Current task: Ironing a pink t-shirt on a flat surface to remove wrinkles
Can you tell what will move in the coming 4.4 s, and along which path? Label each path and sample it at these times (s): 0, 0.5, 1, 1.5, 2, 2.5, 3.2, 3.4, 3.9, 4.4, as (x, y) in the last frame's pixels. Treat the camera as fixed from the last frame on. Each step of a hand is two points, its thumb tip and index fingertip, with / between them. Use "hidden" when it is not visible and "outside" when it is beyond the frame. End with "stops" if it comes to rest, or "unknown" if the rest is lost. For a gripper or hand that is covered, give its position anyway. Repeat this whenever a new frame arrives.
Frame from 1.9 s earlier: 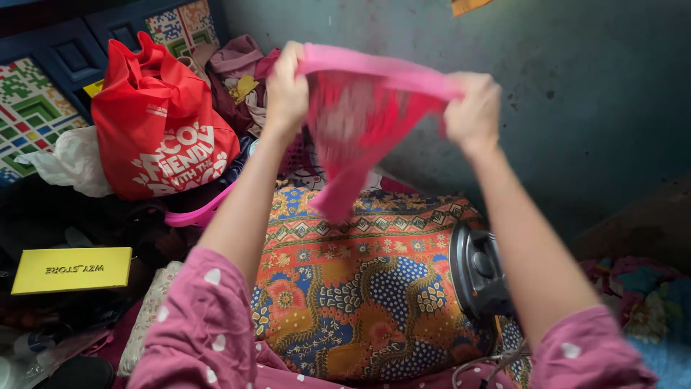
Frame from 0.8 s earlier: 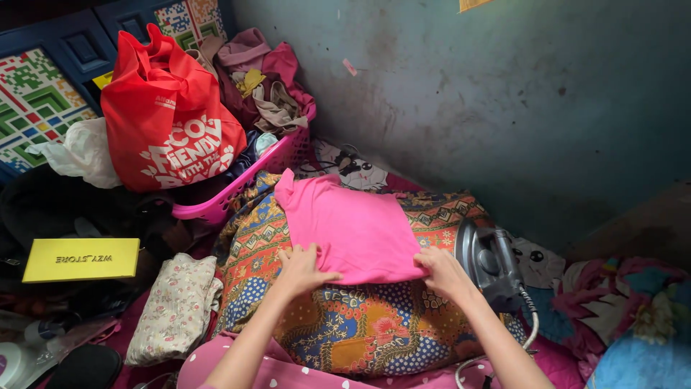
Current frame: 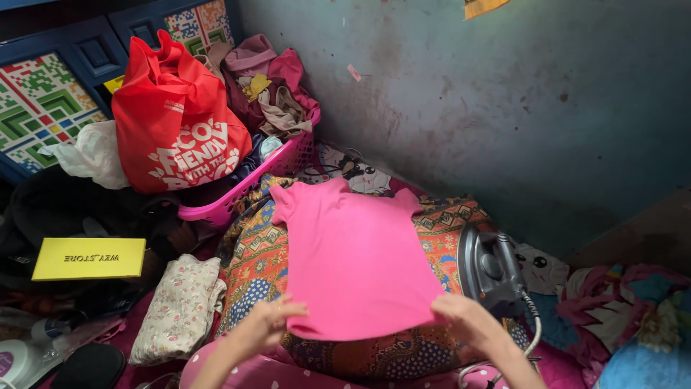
pink t-shirt: (356, 263) (362, 290) (358, 301) (353, 291) stops
left hand: (289, 332)/(307, 312) (284, 380)/(300, 367) (280, 379)/(283, 369) (281, 224)/(259, 228) (270, 215)/(255, 212) (335, 248)/(331, 228) (326, 266)/(321, 255) (324, 268)/(321, 263) (266, 246)/(270, 245) (318, 249)/(308, 230)
right hand: (448, 321)/(438, 313) (449, 385)/(456, 381) outside (412, 226)/(428, 230) (419, 216)/(435, 205) (386, 247)/(388, 226) (434, 228)/(442, 210) (426, 226)/(431, 210) (414, 250)/(421, 237) (488, 238)/(505, 249)

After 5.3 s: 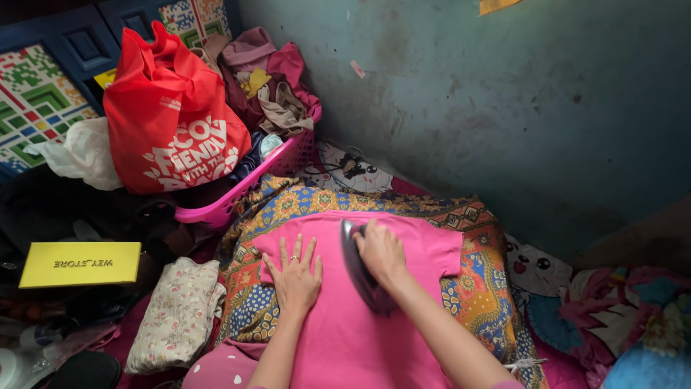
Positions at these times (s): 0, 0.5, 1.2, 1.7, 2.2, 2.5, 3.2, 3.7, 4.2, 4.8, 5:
gray electric iron: (366, 267) (431, 263) (397, 274) (360, 259) (335, 254) (342, 285) (333, 260) (343, 296) (351, 316) (342, 333) (351, 341)
left hand: (319, 260)/(312, 239) (319, 260)/(312, 238) (313, 260)/(305, 238) (312, 261)/(304, 240) (293, 262)/(277, 240) (283, 262)/(272, 245) (269, 266)/(269, 249) (260, 267)/(273, 252) (276, 261)/(279, 253) (291, 268)/(281, 253) (289, 266)/(285, 257)
right hand: (355, 235)/(373, 230) (426, 228)/(447, 230) (388, 237)/(405, 240) (358, 238)/(377, 240) (327, 229)/(342, 224) (334, 270)/(353, 265) (321, 238)/(340, 237) (322, 300)/(355, 289) (331, 323)/(361, 312) (322, 350)/(351, 336) (335, 363)/(365, 349)

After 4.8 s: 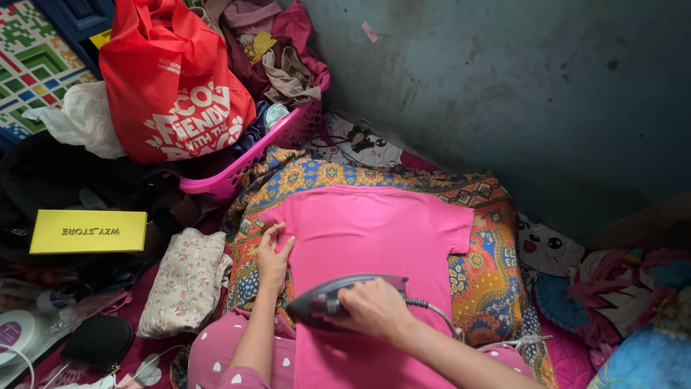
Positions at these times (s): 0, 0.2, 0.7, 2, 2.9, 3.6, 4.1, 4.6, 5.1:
gray electric iron: (345, 304) (355, 312) (380, 258) (414, 283) (376, 294) (366, 311) (369, 273) (362, 335) (361, 285)
left hand: (295, 240)/(285, 226) (293, 238)/(289, 230) (296, 240)/(293, 232) (319, 247)/(319, 227) (309, 244)/(316, 228) (309, 245)/(315, 230) (304, 244)/(315, 232) stops
right hand: (326, 320)/(355, 306) (338, 332)/(368, 319) (369, 248)/(397, 243) (410, 286)/(426, 276) (366, 302)/(398, 298) (355, 317)/(387, 312) (359, 271)/(385, 264) (350, 356)/(373, 346) (346, 292)/(378, 282)

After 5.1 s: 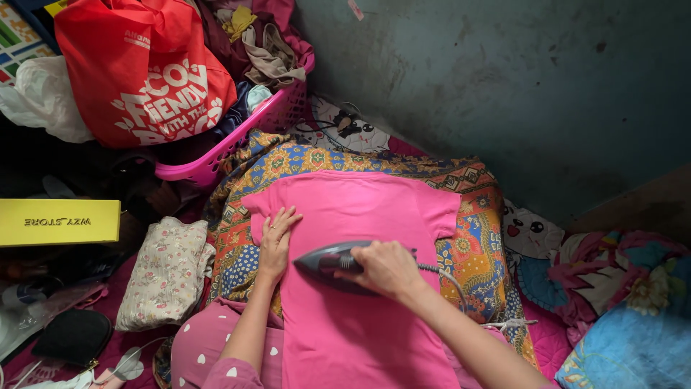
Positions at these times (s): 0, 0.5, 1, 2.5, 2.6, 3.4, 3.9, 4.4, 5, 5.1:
gray electric iron: (351, 267) (349, 338) (374, 258) (385, 303) (386, 305) (403, 266) (413, 314) (377, 237) (382, 238) (385, 254)
right hand: (336, 274)/(368, 264) (340, 367)/(363, 352) (363, 245)/(388, 243) (373, 322)/(397, 310) (376, 325)/(401, 316) (397, 264)/(410, 256) (407, 330)/(428, 319) (364, 218)/(390, 221) (374, 215)/(400, 218) (375, 230)/(404, 232)

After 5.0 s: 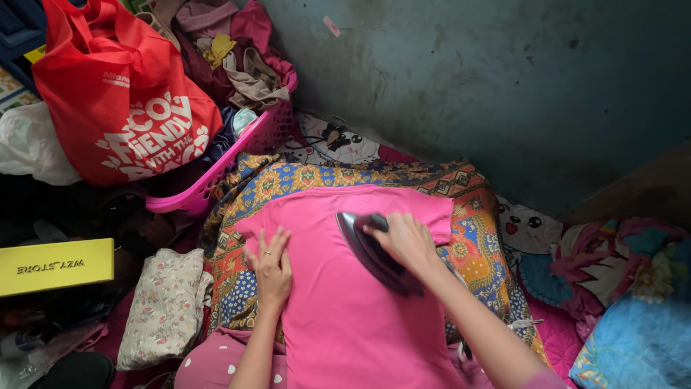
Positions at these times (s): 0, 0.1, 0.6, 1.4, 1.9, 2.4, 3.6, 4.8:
gray electric iron: (376, 251) (380, 267) (341, 227) (341, 285) (326, 232) (335, 293) (342, 311) (363, 309)
left hand: (286, 253)/(293, 235) (285, 249)/(282, 230) (276, 250)/(280, 234) (254, 249)/(250, 236) (259, 253)/(250, 245) (259, 254)/(250, 246) stops
right hand: (366, 228)/(392, 230) (368, 244)/(396, 243) (325, 207)/(347, 205) (327, 274)/(352, 270) (311, 215)/(336, 211) (320, 303)/(348, 293) (327, 324)/(354, 313) (344, 319)/(372, 311)

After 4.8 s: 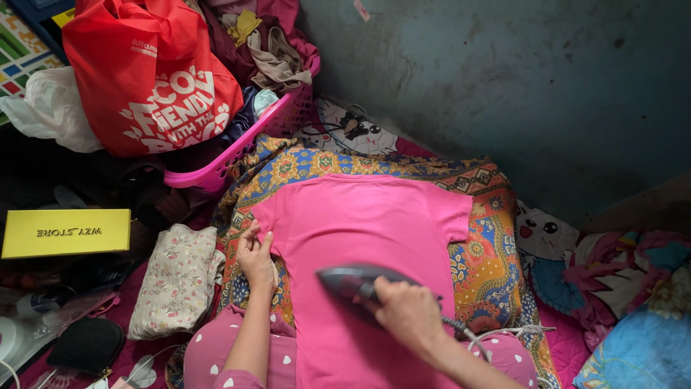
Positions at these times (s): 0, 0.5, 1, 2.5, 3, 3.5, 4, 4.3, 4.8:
gray electric iron: (373, 294) (422, 284) (394, 227) (377, 218) (381, 261) (342, 228) (421, 216) (450, 241) (451, 233)
left hand: (272, 235)/(259, 227) (278, 236)/(275, 226) (369, 236)/(366, 213) (336, 235)/(311, 205) (293, 227)/(276, 209) (293, 227)/(277, 215) (308, 226)/(283, 213) (300, 227)/(284, 214) (277, 227)/(243, 222)
right hand: (353, 301)/(381, 296) (433, 263)/(445, 273) (401, 194)/(415, 202) (371, 188)/(386, 194) (374, 244)/(395, 245) (333, 202)/(352, 208) (421, 185)/(440, 193) (451, 210)/(471, 221) (456, 200)/(475, 212)

